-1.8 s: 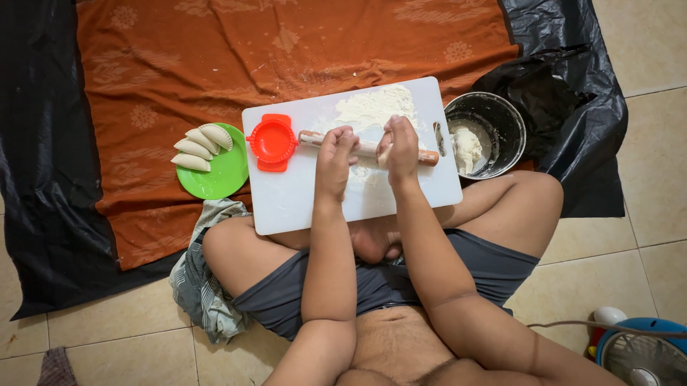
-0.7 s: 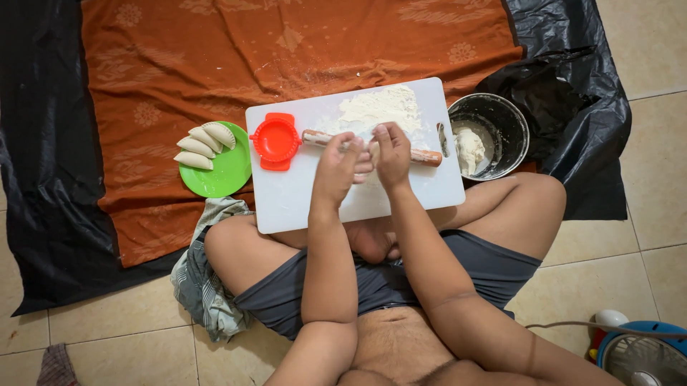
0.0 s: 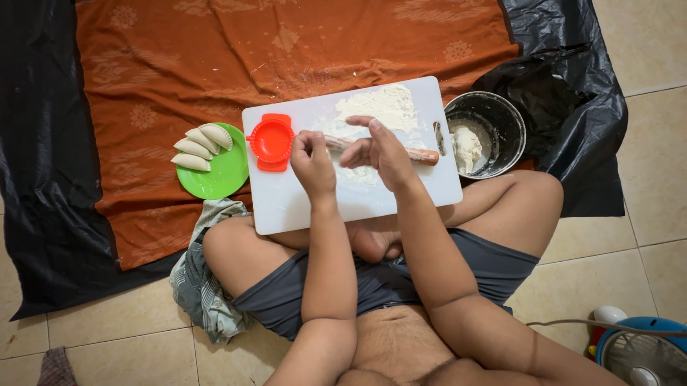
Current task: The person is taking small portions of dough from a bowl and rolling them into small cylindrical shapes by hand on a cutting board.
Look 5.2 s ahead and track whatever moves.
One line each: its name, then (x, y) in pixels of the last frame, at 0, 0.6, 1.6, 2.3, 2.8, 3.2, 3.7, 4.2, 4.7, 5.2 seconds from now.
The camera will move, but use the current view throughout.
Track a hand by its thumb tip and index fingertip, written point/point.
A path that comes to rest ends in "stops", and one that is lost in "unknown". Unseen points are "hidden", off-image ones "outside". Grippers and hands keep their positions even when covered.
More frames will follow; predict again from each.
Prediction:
small white dough ball: hidden hidden (327, 158) (375, 153) (313, 148) (320, 153) (367, 147) (328, 143) (352, 146) (376, 149)
left hand: (320, 132)/(323, 142) (345, 128)/(353, 130) (314, 134)/(331, 156) (359, 135)/(353, 133) (326, 134)/(317, 138) (336, 131)/(327, 145) (365, 137)/(358, 134) (342, 136)/(329, 130) (321, 131)/(328, 151) (361, 133)/(357, 134)
right hand: (377, 121)/(350, 119) (365, 125)/(355, 131) (359, 126)/(352, 125) (383, 119)/(378, 128) (353, 132)/(339, 130) (362, 127)/(353, 127) (371, 124)/(362, 131) (361, 133)/(350, 116) (363, 126)/(354, 123) (389, 119)/(378, 140)

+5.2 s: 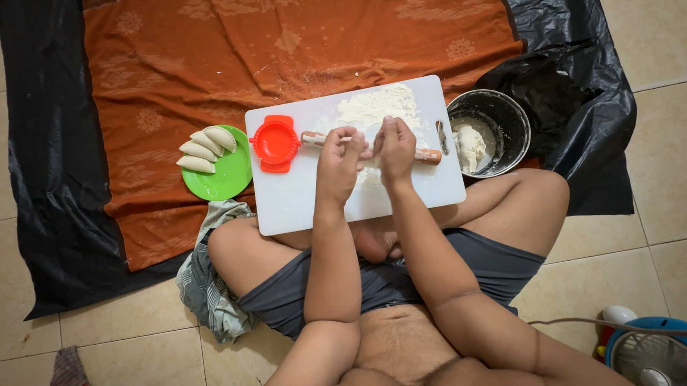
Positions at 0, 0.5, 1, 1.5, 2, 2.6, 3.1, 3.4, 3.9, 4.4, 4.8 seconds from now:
small white dough ball: (377, 148) (345, 141) (349, 153) (377, 148) (332, 144) (361, 151) (377, 146) (333, 140) (353, 157) (387, 144) (312, 153)
left hand: (361, 133)/(357, 134) (357, 131)/(354, 127) (344, 131)/(344, 144) (352, 137)/(352, 139) (347, 132)/(336, 124) (348, 129)/(352, 125) (361, 134)/(359, 127) (343, 129)/(342, 122) (330, 125)/(347, 134) (350, 134)/(350, 132) (324, 136)/(332, 143)
right hand: (390, 118)/(379, 139) (373, 116)/(354, 118) (367, 123)/(355, 127) (383, 120)/(376, 137) (366, 131)/(349, 111) (366, 127)/(361, 123) (385, 117)/(384, 119) (374, 128)/(349, 112) (363, 127)/(354, 120) (364, 130)/(375, 132) (352, 140)/(338, 121)

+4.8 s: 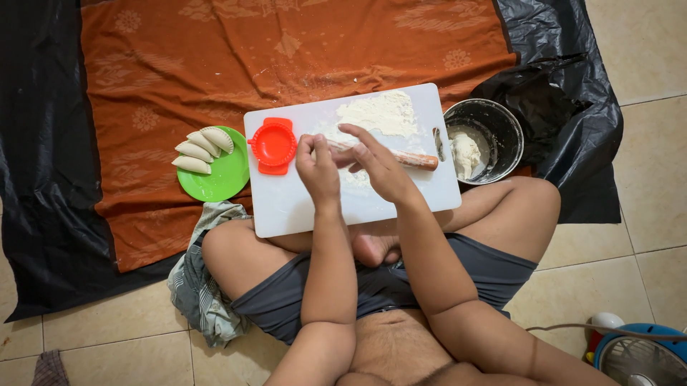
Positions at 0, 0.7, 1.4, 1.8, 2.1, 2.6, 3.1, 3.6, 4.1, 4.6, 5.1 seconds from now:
small white dough ball: (315, 155) (389, 151) (320, 159) (370, 153) (370, 152) (319, 158) (388, 161) (338, 155) (365, 154) (375, 153) (335, 165)
left hand: (327, 138)/(334, 145) (352, 136)/(348, 136) (326, 135)/(334, 154) (363, 138)/(355, 136) (357, 132)/(350, 129) (328, 132)/(339, 161) (361, 142)/(350, 141) (326, 134)/(342, 138) (349, 132)/(352, 132) (365, 139)/(353, 128) (323, 138)/(339, 156)
right hand: (355, 143)/(341, 124) (371, 134)/(382, 139) (361, 137)/(353, 125) (376, 128)/(365, 135) (375, 124)/(377, 122) (368, 131)/(363, 125) (398, 125)/(387, 138) (387, 129)/(361, 124) (377, 128)/(364, 128) (382, 123)/(386, 125) (368, 132)/(363, 126)

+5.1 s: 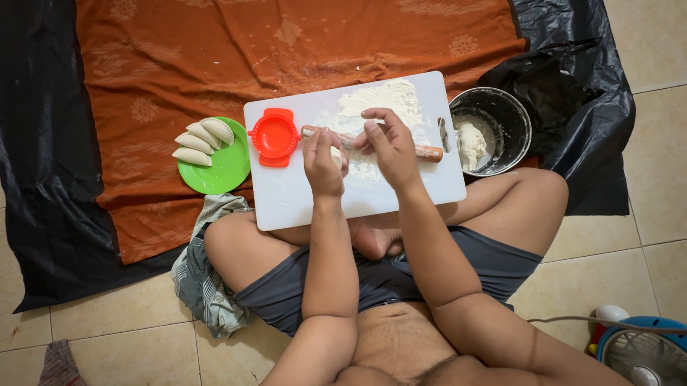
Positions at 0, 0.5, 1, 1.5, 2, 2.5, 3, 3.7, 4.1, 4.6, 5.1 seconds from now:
small white dough ball: (335, 157) (383, 143) (342, 133) (348, 152) (381, 148) (331, 152) (377, 139) (366, 147) (359, 151) (382, 146) (339, 154)
left hand: (322, 129)/(339, 147) (365, 129)/(368, 128) (349, 126)/(345, 119) (332, 122)/(347, 131) (357, 129)/(352, 126) (316, 125)/(332, 139) (356, 130)/(363, 125) (319, 125)/(332, 145) (344, 125)/(351, 126) (358, 126)/(355, 123) (330, 127)/(337, 142)
right hand: (369, 122)/(363, 116) (386, 116)/(384, 122) (358, 125)/(352, 110) (364, 127)/(352, 120) (383, 121)/(382, 132) (365, 134)/(348, 121) (381, 120)/(367, 133) (377, 125)/(358, 109) (368, 123)/(355, 120) (400, 111)/(386, 112) (361, 130)/(355, 119)

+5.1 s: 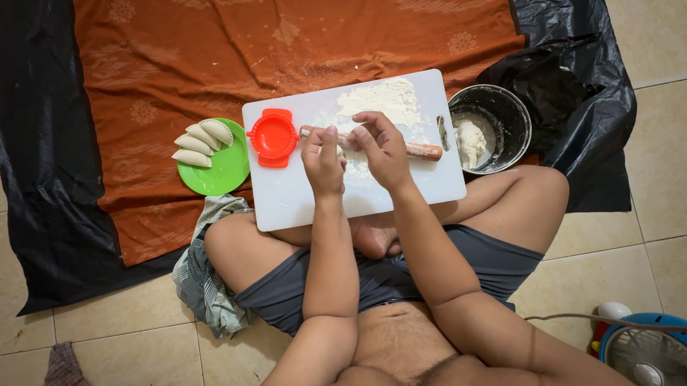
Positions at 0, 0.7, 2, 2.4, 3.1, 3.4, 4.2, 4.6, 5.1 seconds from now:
small white dough ball: (338, 153) (377, 149) (376, 146) (324, 153) (388, 141) (332, 131) (386, 143) (357, 139) (342, 164)
left hand: (329, 127)/(336, 142) (360, 131)/(356, 125) (355, 126)/(356, 120) (298, 130)/(321, 140) (347, 127)/(342, 124) (345, 128)/(332, 116) (349, 131)/(351, 125) (345, 130)/(345, 117) (311, 138)/(334, 148)
right hand: (360, 129)/(354, 119) (386, 116)/(383, 119) (389, 115)/(380, 107) (365, 135)/(351, 116) (373, 122)/(380, 132) (370, 139)/(351, 106) (369, 125)/(377, 138) (374, 127)/(369, 110) (364, 141)/(350, 132)

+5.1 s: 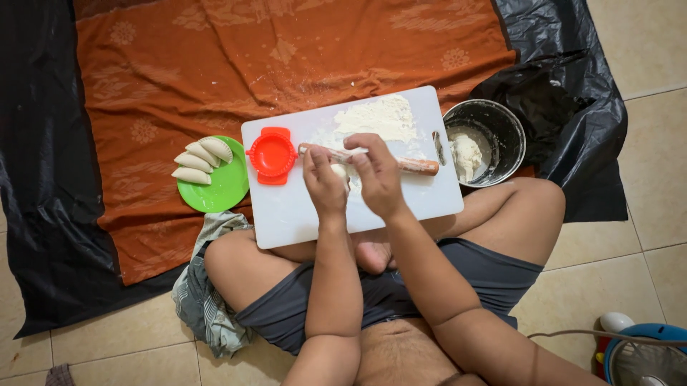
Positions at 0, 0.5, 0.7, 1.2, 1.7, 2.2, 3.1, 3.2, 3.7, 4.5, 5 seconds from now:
small white dough ball: (338, 174) (384, 158) (384, 148) (330, 165) (376, 155) (326, 145) (388, 154) (378, 158) (312, 167) (369, 161) (340, 171)
left hand: (308, 149)/(330, 158) (350, 147)/(350, 140) (354, 142)/(352, 132) (308, 144)/(330, 157) (349, 144)/(359, 136) (338, 141)/(326, 130) (344, 139)/(337, 135) (353, 139)/(342, 132) (325, 142)/(327, 162) (358, 143)/(350, 135) (326, 145)/(341, 166)
right hand: (359, 151)/(346, 143) (362, 143)/(378, 141) (372, 132)/(379, 131) (358, 145)/(352, 135) (359, 144)/(365, 151) (361, 146)/(348, 121) (370, 136)/(381, 143) (387, 125)/(382, 132) (356, 144)/(343, 138) (378, 130)/(370, 127) (360, 144)/(350, 140)

